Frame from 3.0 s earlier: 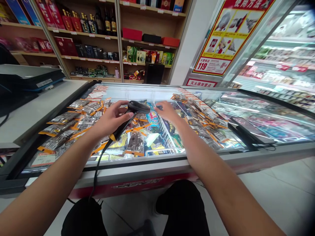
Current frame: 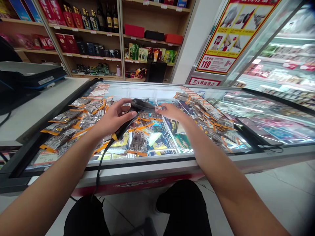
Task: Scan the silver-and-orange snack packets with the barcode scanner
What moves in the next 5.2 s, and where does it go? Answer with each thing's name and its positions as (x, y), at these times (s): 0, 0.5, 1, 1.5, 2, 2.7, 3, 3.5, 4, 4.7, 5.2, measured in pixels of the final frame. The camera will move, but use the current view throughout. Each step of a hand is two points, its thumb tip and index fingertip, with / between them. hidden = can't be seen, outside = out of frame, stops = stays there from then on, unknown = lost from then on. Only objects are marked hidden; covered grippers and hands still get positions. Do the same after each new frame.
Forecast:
silver-and-orange snack packet: hidden hidden hidden (169, 110) (161, 98) (157, 108) hidden hidden hidden hidden hidden
silver-and-orange snack packet: hidden hidden hidden hidden hidden hidden hidden hidden (167, 108) (163, 98) (157, 99)

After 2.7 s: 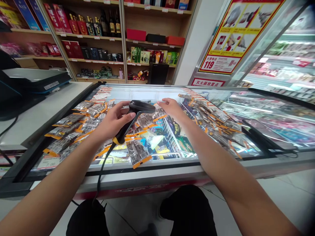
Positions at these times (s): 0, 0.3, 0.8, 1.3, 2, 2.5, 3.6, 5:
black barcode scanner: (136, 111) (136, 111) (136, 112) (136, 112) (139, 114) stops
silver-and-orange snack packet: hidden hidden hidden (169, 111) (164, 101) (159, 102) hidden hidden
silver-and-orange snack packet: hidden hidden hidden hidden hidden hidden (185, 98) (174, 103)
left hand: (136, 114)/(135, 106) (137, 114)/(134, 106) (138, 115)/(134, 107) (138, 116)/(135, 107) (140, 118)/(139, 108) stops
right hand: (157, 103)/(160, 102) (152, 116)/(151, 113) (175, 108)/(185, 106) (173, 113)/(171, 111) (157, 102)/(159, 104) (153, 107)/(156, 104) (182, 103)/(189, 103) (171, 105)/(175, 103)

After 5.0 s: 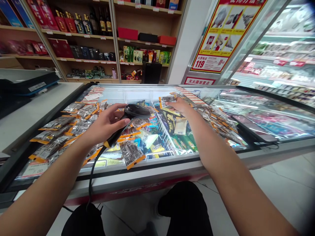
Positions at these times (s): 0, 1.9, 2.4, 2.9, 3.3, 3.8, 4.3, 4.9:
silver-and-orange snack packet: hidden (170, 103) (170, 108) (166, 100) (158, 97) (152, 102) hidden hidden
right hand: (165, 104)/(168, 101) (164, 107)/(169, 103) (170, 110)/(172, 108) (163, 104)/(169, 102) (156, 103)/(163, 102) (149, 109)/(154, 108) (183, 105)/(189, 105) (165, 110)/(170, 106)

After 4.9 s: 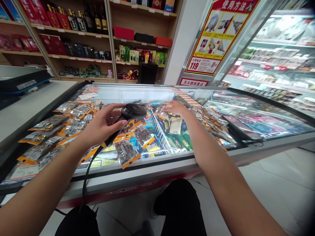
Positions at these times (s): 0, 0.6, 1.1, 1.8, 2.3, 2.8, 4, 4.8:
black barcode scanner: (128, 115) (130, 117) (128, 115) (128, 116) (129, 114) (129, 115) (130, 116) (124, 109)
silver-and-orange snack packet: (161, 109) (156, 102) hidden hidden hidden hidden hidden hidden
silver-and-orange snack packet: hidden hidden hidden (164, 109) (161, 97) (154, 101) hidden hidden
silver-and-orange snack packet: hidden hidden hidden hidden hidden hidden (165, 111) (151, 107)
left hand: (129, 123)/(128, 107) (129, 124)/(129, 108) (127, 122)/(127, 106) (128, 122)/(127, 107) (128, 121)/(128, 106) (128, 121)/(128, 106) (129, 123)/(129, 107) (123, 114)/(123, 100)
right hand: (160, 109)/(166, 106) (152, 103)/(160, 98) (157, 107)/(166, 107) (164, 108)/(167, 105) (158, 98)/(160, 97) (149, 103)/(152, 101) (162, 114)/(171, 107) (152, 94)/(147, 95)

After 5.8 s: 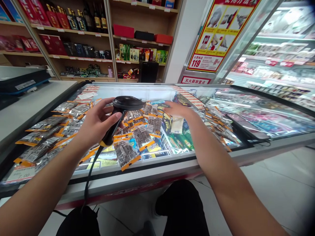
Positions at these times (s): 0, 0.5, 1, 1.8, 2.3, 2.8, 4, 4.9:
black barcode scanner: (123, 109) (124, 110) (121, 107) (121, 108) (124, 110) (123, 110) (124, 109) (132, 120)
silver-and-orange snack packet: hidden (164, 106) (154, 103) hidden hidden hidden hidden hidden
silver-and-orange snack packet: hidden hidden hidden hidden hidden (170, 106) (152, 113) hidden
left hand: (123, 113)/(121, 102) (124, 115)/(121, 102) (119, 112)/(121, 102) (122, 113)/(119, 101) (123, 115)/(120, 102) (124, 116)/(120, 102) (124, 117)/(120, 102) (129, 126)/(132, 113)
right hand: (163, 109)/(165, 104) (162, 106)/(168, 102) (155, 92)/(155, 92) (180, 99)/(192, 99) (171, 106)/(172, 104) (170, 99)/(172, 101) (154, 104)/(156, 107) (178, 121)/(184, 115)

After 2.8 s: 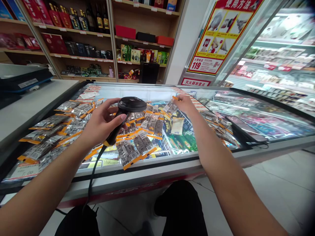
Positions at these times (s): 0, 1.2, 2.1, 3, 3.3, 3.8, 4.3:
black barcode scanner: (127, 110) (128, 109) (135, 121) (132, 117) (125, 108) (115, 98) (115, 99)
silver-and-orange snack packet: (171, 107) (154, 114) hidden hidden hidden hidden hidden
silver-and-orange snack packet: hidden hidden (177, 120) (166, 121) hidden hidden hidden
left hand: (128, 116)/(124, 102) (128, 117)/(124, 102) (133, 126)/(135, 114) (127, 121)/(132, 111) (121, 112)/(124, 103) (109, 101)/(115, 92) (110, 102)/(115, 93)
right hand: (171, 101)/(173, 102) (156, 105)/(158, 107) (179, 122)/(184, 116) (161, 127)/(167, 109) (146, 137)/(157, 114) (115, 131)/(123, 109) (107, 123)/(109, 108)

